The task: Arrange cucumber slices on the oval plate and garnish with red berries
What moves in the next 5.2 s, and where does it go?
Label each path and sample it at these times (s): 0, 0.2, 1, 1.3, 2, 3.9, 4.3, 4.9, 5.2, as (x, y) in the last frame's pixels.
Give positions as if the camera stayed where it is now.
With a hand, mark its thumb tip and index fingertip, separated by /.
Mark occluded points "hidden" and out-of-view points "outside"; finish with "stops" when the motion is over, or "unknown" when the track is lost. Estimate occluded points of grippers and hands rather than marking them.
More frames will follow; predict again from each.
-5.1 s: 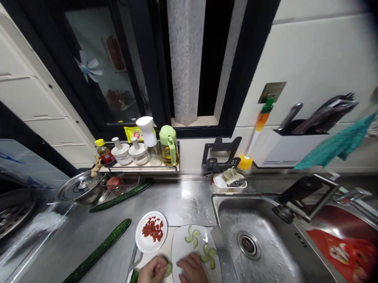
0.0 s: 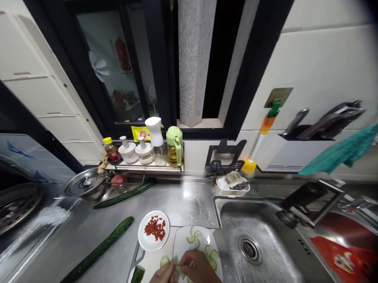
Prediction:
pale green cucumber slice: (178, 270) (182, 273) (182, 257) (181, 256) (180, 257) (178, 256) (178, 256) (178, 256) (180, 250)
pale green cucumber slice: hidden hidden hidden hidden hidden (177, 276) (180, 278) (184, 272) (184, 265)
right hand: (186, 268)/(182, 268) (189, 272)/(183, 271) (190, 248)/(187, 252) (186, 248)/(185, 251) (186, 260)/(186, 257) (182, 268)/(178, 269) (185, 271)/(181, 273) (189, 265)/(184, 267) (192, 261)/(186, 256)

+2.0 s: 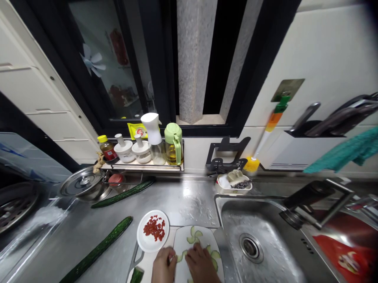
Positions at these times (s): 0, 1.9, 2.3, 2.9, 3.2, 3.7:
pale green cucumber slice: (180, 258) (178, 257) (178, 257) (178, 257) (180, 251) (180, 249)
pale green cucumber slice: hidden (177, 279) (180, 281) (184, 274) (184, 267) (183, 266)
right hand: (186, 261)/(186, 258) (182, 270)/(178, 271) (185, 273)/(181, 275) (189, 266)/(184, 269) (192, 262)/(186, 257) (191, 257)/(184, 258)

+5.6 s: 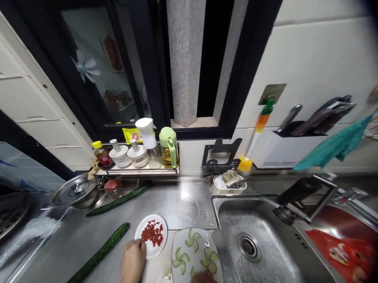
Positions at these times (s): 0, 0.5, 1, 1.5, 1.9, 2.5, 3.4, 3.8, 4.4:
left hand: (142, 242)/(144, 244) (141, 241)/(144, 244) (175, 260)/(177, 268) (175, 262)/(178, 263) (177, 257)/(179, 258) (177, 256)/(179, 256) (178, 260)/(179, 261) stops

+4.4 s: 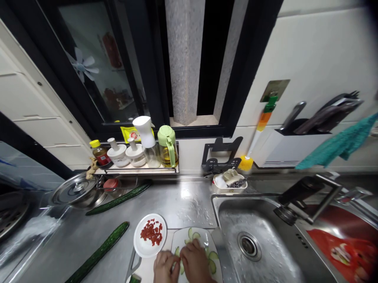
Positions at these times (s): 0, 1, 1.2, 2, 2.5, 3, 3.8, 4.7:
left hand: (176, 257)/(179, 260) (144, 244)/(144, 245) (145, 241)/(145, 243) (164, 243)/(165, 246) (191, 237)/(195, 242) (191, 237)/(194, 242) (189, 237)/(194, 240) (143, 242)/(144, 244)
right hand: (186, 255)/(181, 257) (190, 265)/(186, 268) (190, 270)/(186, 270) (200, 263)/(196, 266) (204, 247)/(195, 240) (199, 244)/(192, 241) (200, 246)/(192, 240) (200, 262)/(192, 254)

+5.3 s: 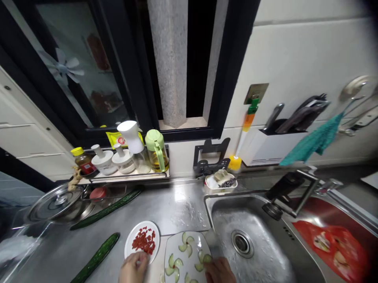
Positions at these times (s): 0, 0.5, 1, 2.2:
left hand: (145, 254)/(147, 257) (198, 263)/(201, 269) (200, 261)/(202, 271) (197, 264)/(202, 265)

